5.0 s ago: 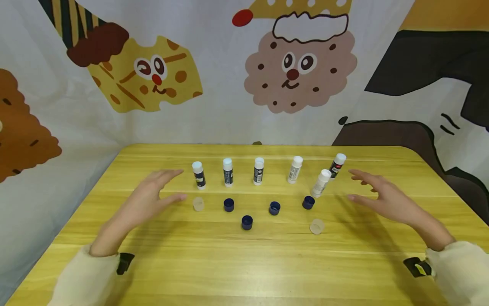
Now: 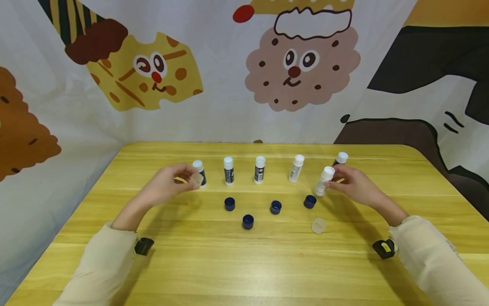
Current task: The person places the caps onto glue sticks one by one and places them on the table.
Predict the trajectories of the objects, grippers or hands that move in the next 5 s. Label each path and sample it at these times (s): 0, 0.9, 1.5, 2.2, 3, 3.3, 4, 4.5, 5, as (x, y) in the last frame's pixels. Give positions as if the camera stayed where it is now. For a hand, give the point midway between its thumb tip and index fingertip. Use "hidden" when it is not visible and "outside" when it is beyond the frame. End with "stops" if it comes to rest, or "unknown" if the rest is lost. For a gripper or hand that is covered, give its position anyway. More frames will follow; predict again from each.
white glue stick: (325, 181) (300, 180) (277, 189) stops
translucent cap: (196, 179) (234, 177) (247, 184) (252, 186) (253, 186) (257, 188) (257, 188) stops
left hand: (199, 179) (239, 180) (253, 186) (258, 190) (259, 189) (260, 191) (261, 190) stops
right hand: (327, 180) (300, 180) (275, 190) (270, 193) stops

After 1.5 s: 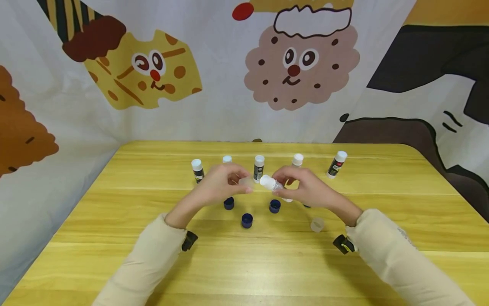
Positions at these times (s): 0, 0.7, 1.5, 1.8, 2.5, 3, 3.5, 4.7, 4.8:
translucent cap: (247, 183) (251, 185) (253, 185) (256, 187) (257, 187) (258, 188) (259, 190) stops
left hand: (253, 185) (257, 189) (259, 188) (259, 190) (260, 189) (262, 189) (263, 190) (265, 187) (265, 187)

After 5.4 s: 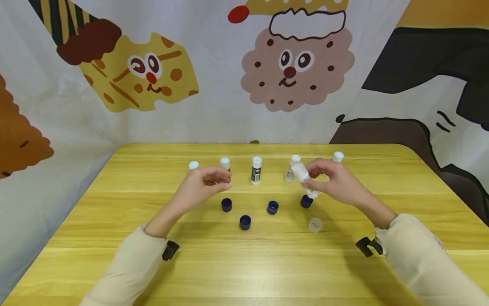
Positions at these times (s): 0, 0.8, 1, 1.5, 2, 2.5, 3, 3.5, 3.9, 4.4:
white glue stick: (306, 183) (357, 180) (367, 180) (391, 184) (405, 187) stops
translucent cap: (298, 169) (357, 165) (369, 166) (398, 172) (417, 177) stops
left hand: (232, 182) (188, 185) (182, 187) (172, 186) (168, 184) (162, 185) (162, 185) (162, 186) (164, 186) (184, 186)
right hand: (304, 180) (359, 175) (370, 175) (397, 180) (416, 184) (415, 186) (414, 187) (418, 190) (415, 196) (391, 187)

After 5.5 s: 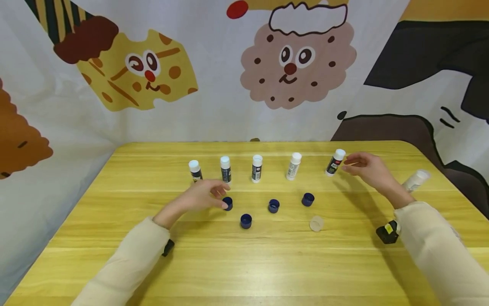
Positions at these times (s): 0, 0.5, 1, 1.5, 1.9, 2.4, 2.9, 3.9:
navy glue stick with red logo: (335, 162) (335, 162) (335, 162) (334, 163) (337, 164) (345, 161) (335, 165) (285, 192)
navy blue cap: (227, 203) (227, 204) (224, 196) (219, 189) (217, 187) (217, 181) (219, 177) (248, 194)
left hand: (230, 198) (230, 205) (227, 197) (224, 191) (222, 189) (222, 183) (225, 178) (254, 196)
right hand: (347, 163) (342, 162) (340, 163) (338, 163) (341, 164) (348, 162) (337, 165) (285, 194)

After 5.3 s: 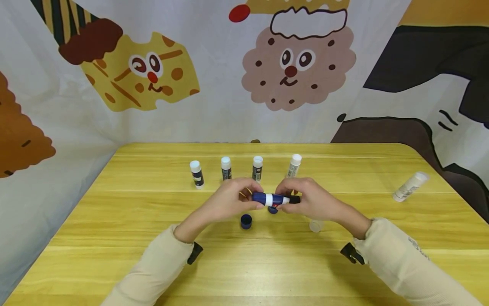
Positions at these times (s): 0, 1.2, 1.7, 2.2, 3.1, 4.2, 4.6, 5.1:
navy glue stick with red logo: (281, 200) (283, 199) (282, 199) (282, 199) (293, 194) (351, 173) (357, 172) (361, 175)
navy blue cap: (259, 198) (261, 199) (262, 198) (263, 198) (273, 192) (345, 159) (362, 160) (368, 164)
left hand: (264, 202) (265, 201) (266, 202) (267, 201) (269, 191) (214, 188) (203, 187) (192, 185)
right hand: (279, 204) (279, 204) (276, 204) (275, 204) (286, 198) (350, 169) (360, 169) (365, 172)

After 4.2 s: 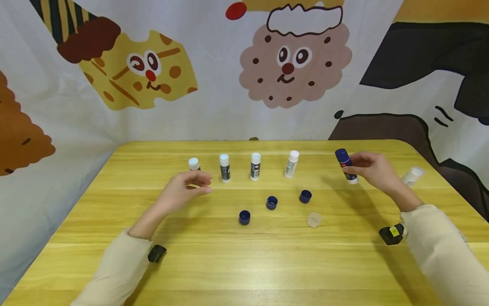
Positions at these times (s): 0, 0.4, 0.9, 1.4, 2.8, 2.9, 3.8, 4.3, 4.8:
navy glue stick with red logo: (348, 169) (353, 168) (357, 171) (357, 171) hidden hidden (360, 166) stops
navy blue cap: (342, 156) (359, 156) (364, 161) (364, 161) hidden hidden (364, 160) stops
left hand: (212, 185) (201, 184) (190, 182) (189, 182) (207, 185) (209, 186) unknown
right hand: (347, 165) (357, 165) (362, 168) (362, 170) (341, 170) (338, 169) (320, 171) (316, 171) (314, 171)

